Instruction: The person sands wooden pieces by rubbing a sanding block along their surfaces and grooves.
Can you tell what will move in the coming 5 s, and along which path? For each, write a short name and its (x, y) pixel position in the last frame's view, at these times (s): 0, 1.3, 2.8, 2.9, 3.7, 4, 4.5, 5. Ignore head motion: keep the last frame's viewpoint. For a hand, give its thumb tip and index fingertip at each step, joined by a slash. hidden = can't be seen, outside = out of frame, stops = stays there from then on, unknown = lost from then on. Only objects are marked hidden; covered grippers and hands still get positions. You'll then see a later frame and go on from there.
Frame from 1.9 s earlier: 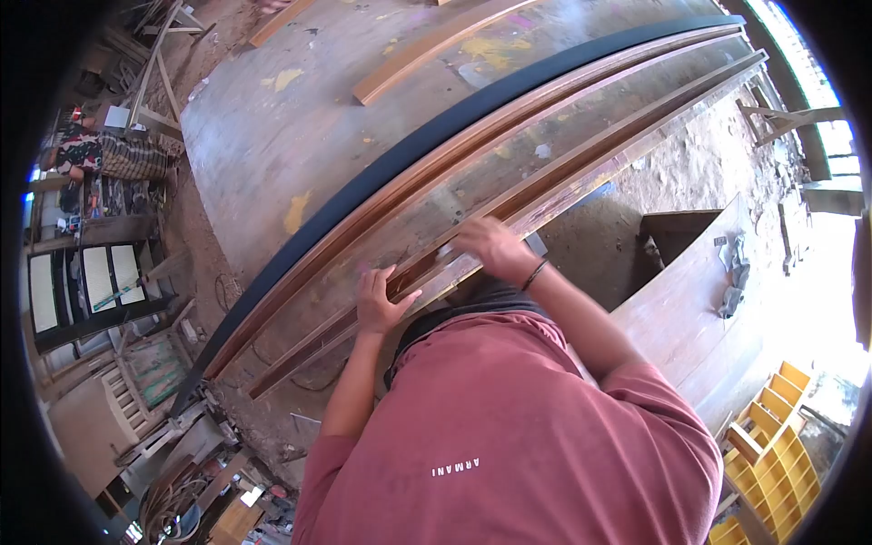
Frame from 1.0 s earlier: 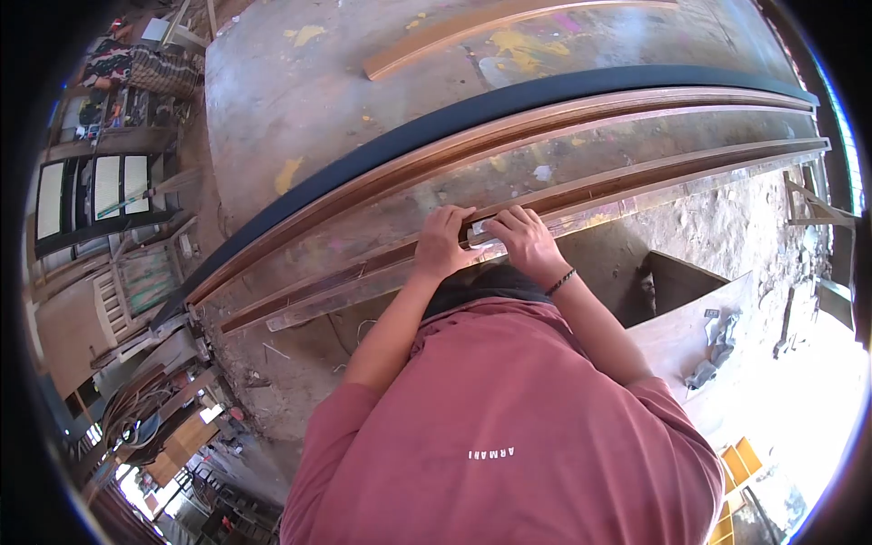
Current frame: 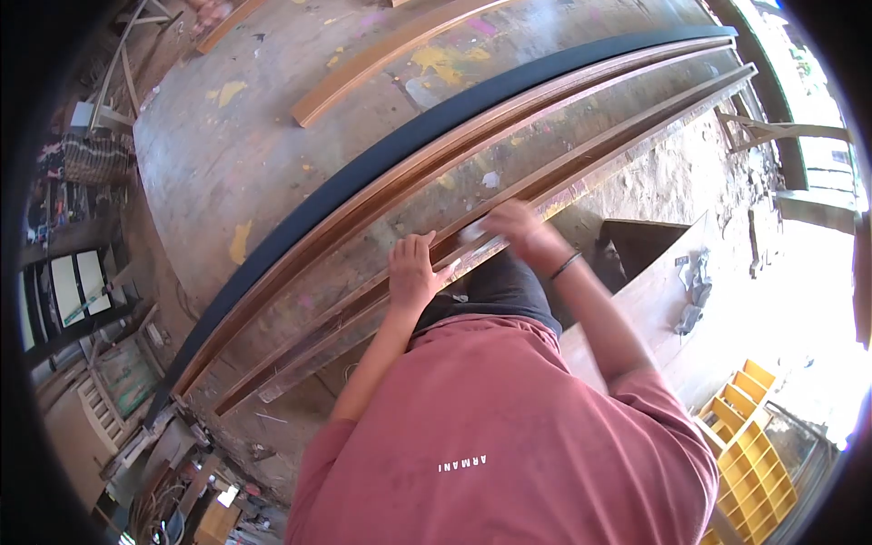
sanding block: (473, 233) (559, 180) (613, 144) (658, 121) (646, 127) (663, 117) (674, 111) (694, 103)
long grooved wooden rail: (456, 241) (538, 192) (602, 153) (620, 145) (632, 131) (628, 131) (649, 131) (680, 113)
left hand: (450, 269)/(433, 235) (559, 196)/(540, 166) (599, 176)/(582, 131) (622, 163)/(606, 120) (631, 147)/(619, 123) (631, 147)/(617, 124) (644, 142)/(631, 116) (674, 125)/(663, 104)
right hand: (503, 233)/(484, 224) (583, 185)/(568, 177) (631, 145)/(618, 136) (670, 120)/(660, 113) (662, 130)/(652, 122) (676, 120)/(667, 112) (685, 115)/(678, 107) (703, 108)/(698, 101)

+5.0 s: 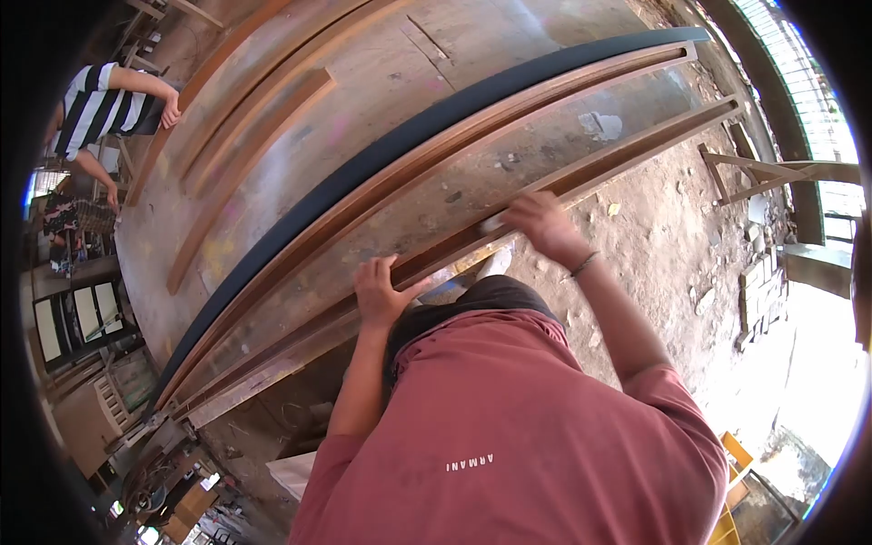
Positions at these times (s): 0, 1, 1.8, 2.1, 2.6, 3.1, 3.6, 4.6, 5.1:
sanding block: (492, 225) (480, 223) (594, 161) (593, 158) (603, 152) (641, 132) (657, 126) (680, 114) (679, 113)
long grooved wooden rail: (343, 309) (355, 299) (357, 295) (417, 255) (478, 217) (484, 216) (466, 221) (493, 218) (488, 216)
left hand: (425, 280)/(395, 259) (423, 275)/(392, 257) (425, 279)/(391, 257) (542, 221)/(513, 171) (578, 182)/(570, 149) (578, 182)/(568, 151) (579, 181)/(568, 151) (574, 184)/(567, 152) (568, 187)/(562, 153)
right hand: (520, 225)/(505, 218) (504, 219)/(489, 218) (604, 162)/(593, 151) (608, 155)/(597, 146) (619, 153)/(608, 146) (653, 128)/(642, 123) (672, 125)/(659, 118) (690, 116)/(680, 107) (689, 116)/(682, 110)

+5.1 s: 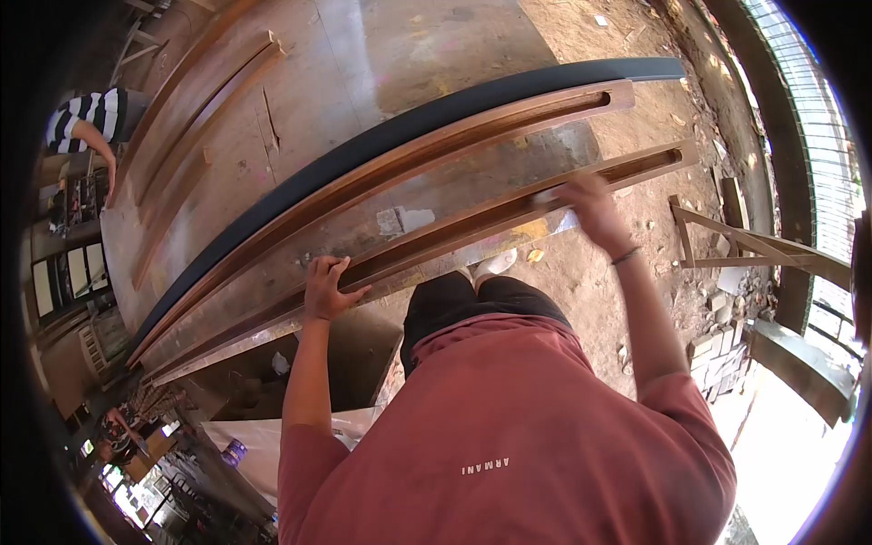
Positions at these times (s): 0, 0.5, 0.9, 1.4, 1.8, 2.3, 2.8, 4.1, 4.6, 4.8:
sanding block: (548, 199) (471, 227) (458, 233) (511, 213) (573, 201) (611, 185) (619, 177) (661, 163) (630, 175) (646, 169)
long grooved wooden rail: (272, 315) (252, 316) (279, 304) (311, 293) (357, 280) (390, 267) (375, 275) (391, 270) stops
left hand: (363, 286)/(347, 259) (483, 245)/(464, 207) (481, 246)/(467, 210) (477, 242)/(466, 209) (589, 213)/(559, 142) (582, 210)/(575, 159) (578, 208)/(575, 167) stops
right hand: (568, 202)/(555, 195) (500, 228)/(484, 215) (478, 246)/(459, 234) (535, 221)/(516, 207) (591, 198)/(578, 190) (630, 184)/(619, 176) (640, 178)/(629, 171) (671, 160)/(664, 154) (646, 175)/(636, 170) (661, 168)/(652, 160)

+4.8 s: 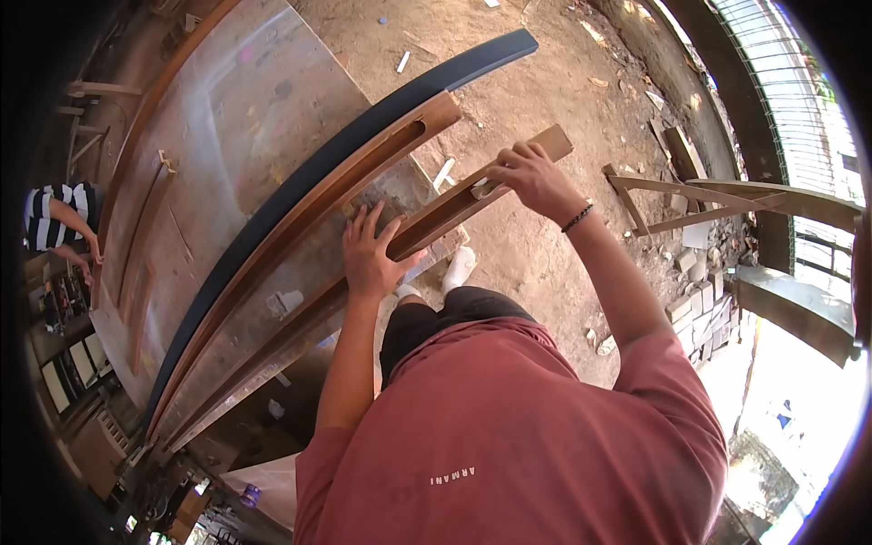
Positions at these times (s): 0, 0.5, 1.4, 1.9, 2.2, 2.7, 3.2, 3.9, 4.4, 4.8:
sanding block: (485, 188) (462, 203) (444, 215) (496, 235) (566, 278) (582, 270) (583, 244) (572, 242) (566, 234) (587, 203)
long grooved wooden rail: (256, 360) (256, 363) (252, 365) (242, 375) (227, 394) (239, 400) (273, 400) (293, 377) (279, 363) (264, 362)
left hand: (423, 252)/(401, 218) (423, 252)/(400, 218) (418, 253)/(399, 218) (422, 254)/(406, 217) (481, 202)/(490, 176) (512, 168)/(524, 160) (514, 168)/(522, 160) (489, 129)/(483, 115) (517, 180)/(509, 169) (504, 191)/(497, 179)
right hand: (506, 180)/(491, 176) (483, 196)/(465, 190) (468, 206)/(454, 204) (500, 245)/(506, 229) (570, 276)/(575, 266) (585, 265)/(586, 262) (583, 240)/(588, 237) (573, 238)/(579, 234) (566, 230)/(571, 226) (586, 200)/(586, 196)

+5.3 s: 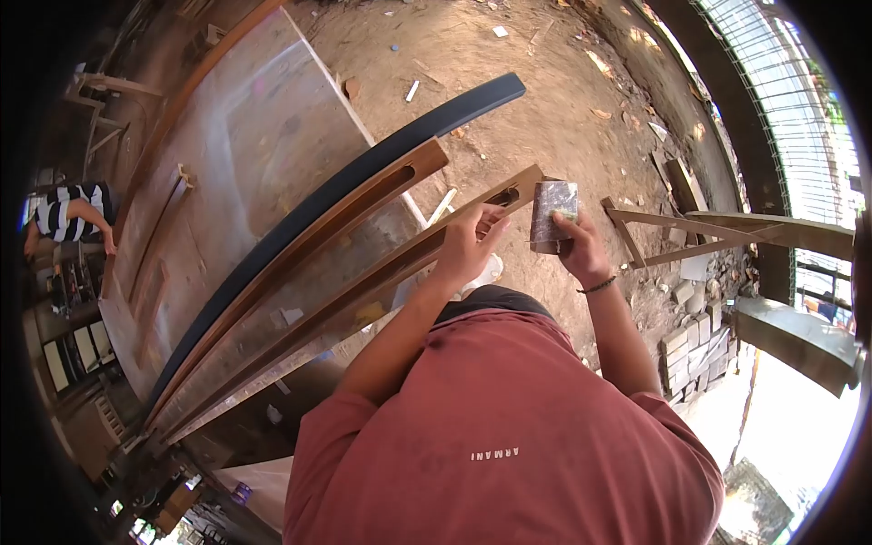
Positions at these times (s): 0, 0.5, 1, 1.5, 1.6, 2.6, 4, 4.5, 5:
sanding block: (553, 217) (509, 225) (499, 232) (458, 261) (440, 270) (528, 199) (451, 242) (450, 242) (467, 230)
long grooved wooden rail: (258, 365) (502, 195) (502, 195) (502, 195) (502, 195) (248, 376) (251, 371) (251, 368) (260, 361)
left hand: (509, 227)/(500, 215) (499, 235)/(491, 223) (489, 246)/(490, 231) (453, 278)/(462, 255) (437, 287)/(444, 263) (430, 270)/(423, 265) (422, 279)/(394, 252) stops
right hand: (559, 213)/(548, 202) (530, 208)/(511, 195) (532, 228)/(502, 208) (478, 255)/(467, 251) (465, 260)/(455, 261) (533, 199)/(530, 189) (475, 233)/(460, 230) (473, 238)/(456, 234) (492, 225)/(475, 221)

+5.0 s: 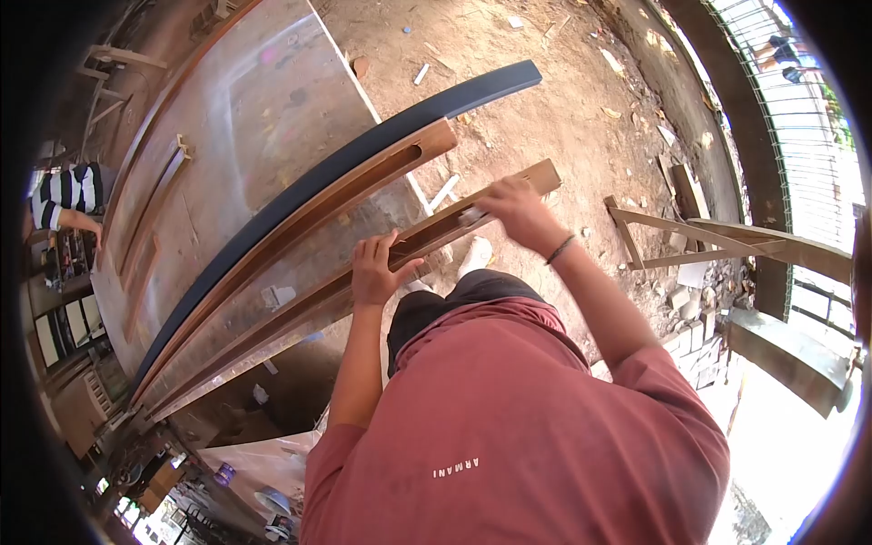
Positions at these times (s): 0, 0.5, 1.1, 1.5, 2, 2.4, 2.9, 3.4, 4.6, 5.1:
sanding block: (471, 215) (446, 230) (475, 216) (547, 179) (567, 195) (564, 193) (498, 181) (395, 199) (342, 232) (413, 221)
long grooved wooden rail: (248, 341) (245, 341) (243, 344) (247, 342) (241, 346) (241, 347) (232, 353) (223, 361) stops
left hand: (421, 261)/(395, 232) (421, 262)/(395, 233) (420, 261)/(394, 233) (481, 244)/(476, 214) (501, 211)/(501, 199) (488, 220)/(479, 211) (426, 257)/(407, 251) (343, 302)/(327, 297) (237, 357)/(232, 357) (256, 344)/(251, 346)
right hand: (498, 212)/(480, 207) (472, 227)/(454, 222) (497, 213)/(482, 208) (552, 183)/(553, 170) (569, 195)/(567, 189) (566, 190)/(564, 188) (499, 181)/(499, 174) (396, 201)/(399, 192) (342, 234)/(343, 216) (424, 222)/(417, 206)

